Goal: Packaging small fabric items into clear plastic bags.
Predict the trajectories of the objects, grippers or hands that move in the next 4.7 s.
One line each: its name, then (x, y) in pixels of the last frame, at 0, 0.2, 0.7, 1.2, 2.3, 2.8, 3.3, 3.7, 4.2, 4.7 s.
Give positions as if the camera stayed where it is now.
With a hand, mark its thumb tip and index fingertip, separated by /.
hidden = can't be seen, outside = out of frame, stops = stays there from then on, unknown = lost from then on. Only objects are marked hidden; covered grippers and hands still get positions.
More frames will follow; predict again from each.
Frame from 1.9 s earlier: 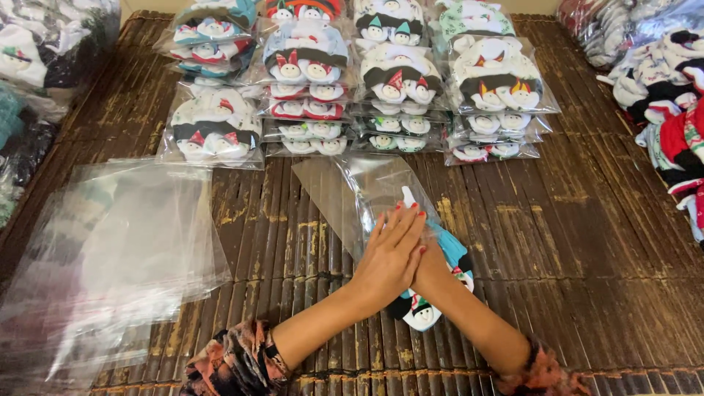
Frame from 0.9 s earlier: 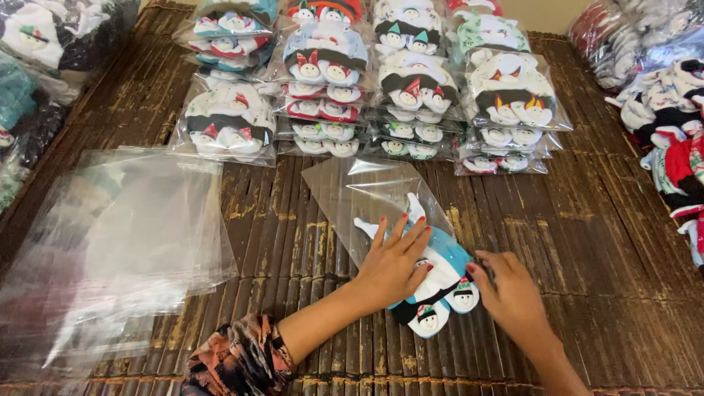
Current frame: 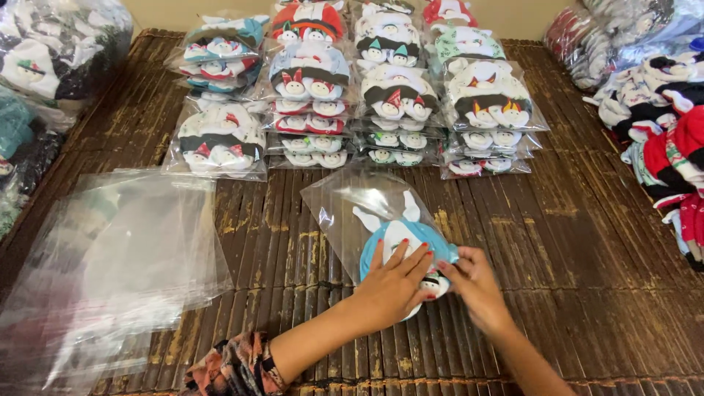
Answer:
clear plastic bag: (376, 225) (375, 225) (374, 235) (375, 235) (382, 235) (369, 235) (368, 237) (373, 244) stops
blue and white baby hat with tucked-in booties: (407, 259) (408, 258) (390, 274) (385, 252) (395, 256) (378, 253) (372, 239) (373, 250) (362, 225) (360, 221)
left hand: (428, 293)/(426, 256) (409, 328)/(411, 250) (363, 339)/(386, 280) (361, 294)/(373, 273) (403, 291)/(419, 266) (405, 298)/(422, 274) (390, 285)/(408, 254) (406, 301)/(419, 275) (408, 303)/(420, 276) (417, 311)/(416, 259)
right hand: (445, 267)/(452, 253) (454, 283)/(464, 227) (440, 307)/(426, 274) (434, 274)/(441, 268) (391, 327)/(398, 290) (385, 313)/(389, 285) (378, 299)/(382, 254) (379, 341)/(381, 323) (350, 260)/(354, 229) (399, 326)/(405, 333)

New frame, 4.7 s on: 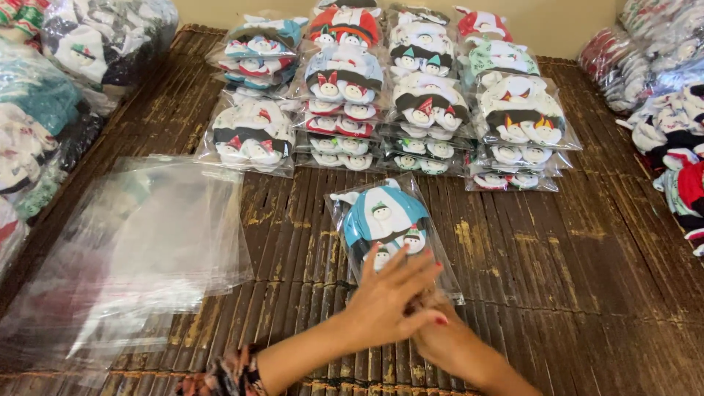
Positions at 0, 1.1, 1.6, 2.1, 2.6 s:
clear plastic bag: (394, 247) (393, 253) (397, 251) (397, 222) (393, 236)
blue and white baby hat with tucked-in booties: (385, 222) (387, 223) (389, 224) (396, 210) (392, 232)
left hand: (441, 315)/(442, 264) (336, 259)/(329, 235) (345, 265)/(334, 243) (348, 231)/(334, 201) (335, 266)/(335, 236)
right hand: (417, 331)/(422, 339) (448, 257)/(448, 260) (446, 257)/(442, 262) (457, 225)/(454, 230) (448, 282)/(442, 281)

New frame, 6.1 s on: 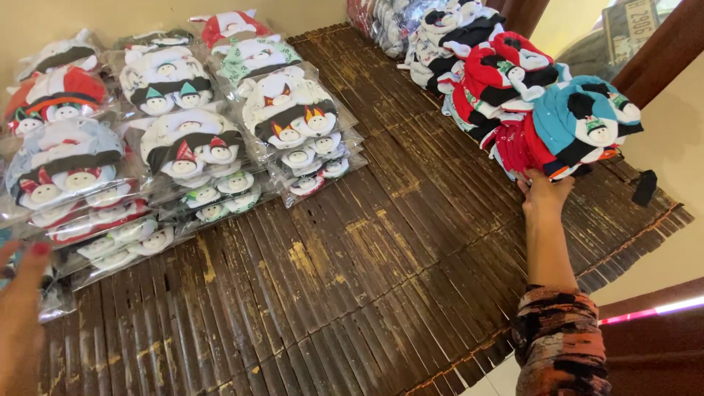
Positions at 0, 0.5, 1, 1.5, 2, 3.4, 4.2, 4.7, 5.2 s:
blue and white baby hat: (567, 119) (539, 144) (451, 196) (439, 202) (432, 197) (226, 283) (262, 299) (239, 302) (232, 278)
blue baby bootie with white face: (592, 119) (568, 148) (480, 209) (458, 218) (445, 208) (243, 288) (244, 327) (226, 321) (232, 289)
blue baby bootie with white face: (616, 105) (596, 135) (496, 203) (469, 223) (460, 212) (223, 321) (293, 257) (334, 247) (334, 247)
stack of red baby hats: (533, 148) (508, 170) (432, 219) (429, 238) (423, 249) (437, 231) stops
left hand: (47, 248)/(15, 240) (328, 213)/(305, 164) (449, 253)/(435, 192) (430, 248)/(411, 187) (406, 243)/(380, 194) outside/(225, 343) (222, 333)/(198, 287) (205, 317)/(178, 288) (235, 329)/(220, 319)
right hand: (532, 170)/(554, 168) (493, 200)/(513, 187) (427, 265)/(437, 243) (452, 282)/(473, 229) (449, 237)/(436, 205) (231, 325)/(233, 303) (332, 280)/(306, 267) (303, 295)/(275, 280) (255, 301)/(230, 286)

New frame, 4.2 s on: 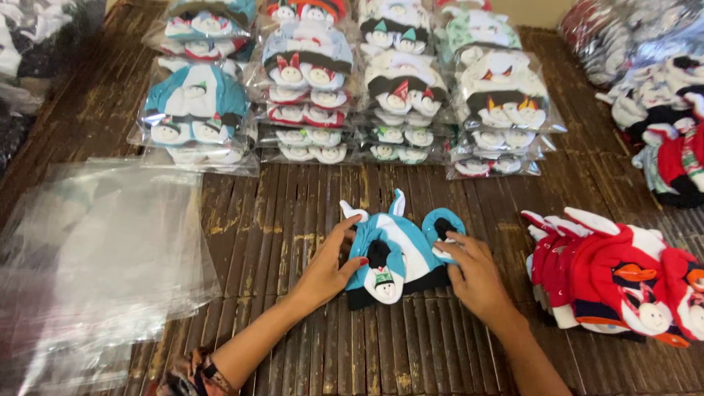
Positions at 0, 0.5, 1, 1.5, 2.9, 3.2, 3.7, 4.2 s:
blue and white baby hat: (396, 253) (382, 246) (390, 223) stops
blue baby bootie with white face: (382, 267) (366, 256) (382, 232) (419, 214) (378, 259) (375, 263) stops
blue baby bootie with white face: (444, 231) (478, 240) stops
left hand: (361, 263)/(360, 217) (349, 244)/(340, 211) (373, 265)/(367, 251) (367, 261)/(369, 247) (373, 243)/(377, 235) (373, 245)/(378, 239) (363, 253)/(370, 234) (357, 252)/(360, 245)
right hand: (455, 268)/(439, 246) (440, 268)/(424, 243) (394, 251)/(381, 229) (436, 217)/(434, 210) (387, 272)/(382, 247) (376, 274)/(376, 255) (405, 262)/(390, 245) (377, 283)/(379, 265)

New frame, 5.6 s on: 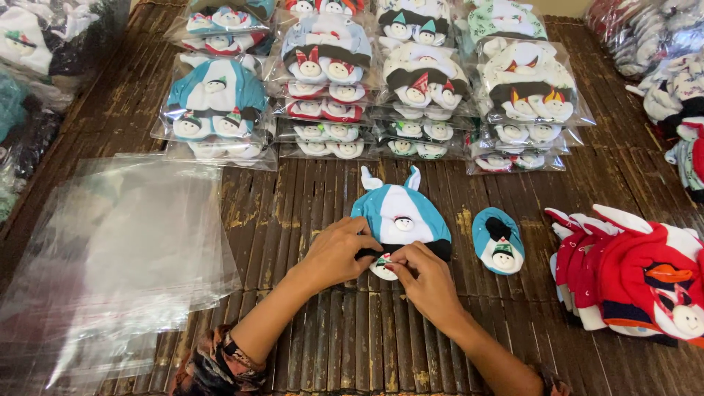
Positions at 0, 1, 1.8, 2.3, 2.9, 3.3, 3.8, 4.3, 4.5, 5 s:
blue baby bootie with white face: (498, 240) (498, 240) (497, 236) (448, 251) (425, 259) (428, 269) stops
left hand: (369, 258)/(374, 250) (370, 266)/(366, 257) (415, 261)/(417, 249) (412, 239)/(412, 237) (421, 241)/(422, 238) (414, 254)/(421, 240) (413, 258)/(418, 243) (410, 260)/(419, 248) (408, 260)/(412, 250) (383, 267)/(390, 245)
right hand: (390, 265)/(392, 263) (453, 242)/(445, 238) (505, 252)/(505, 233) (454, 268)/(443, 250) (422, 273)/(418, 252) (447, 288)/(426, 258) (436, 256)/(440, 249) (435, 260)/(434, 258) (434, 253)/(435, 249) (432, 251)/(427, 249)

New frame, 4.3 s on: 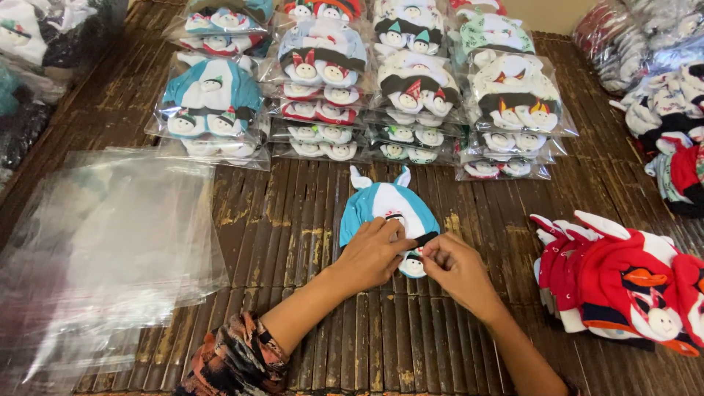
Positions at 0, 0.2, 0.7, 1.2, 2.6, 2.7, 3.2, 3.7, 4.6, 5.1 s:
blue baby bootie with white face: hidden hidden (382, 260) (379, 260) (371, 268) stops
left hand: (398, 259)/(407, 246) (396, 258)/(401, 249) (372, 265)/(379, 244) (361, 259)/(365, 241) (353, 266)/(358, 253) (354, 265)/(359, 252) (358, 267)/(358, 254) (370, 256)/(369, 248) (341, 224)/(337, 216) (149, 260)/(143, 252)
right hand: (422, 259)/(422, 257) (421, 252)/(423, 248) (419, 249)/(414, 247) (377, 266)/(388, 251) (376, 265)/(380, 257) (375, 265)/(377, 257) (407, 240)/(401, 238) (422, 253)/(423, 246) (429, 238)/(430, 237) (429, 240)/(428, 239)

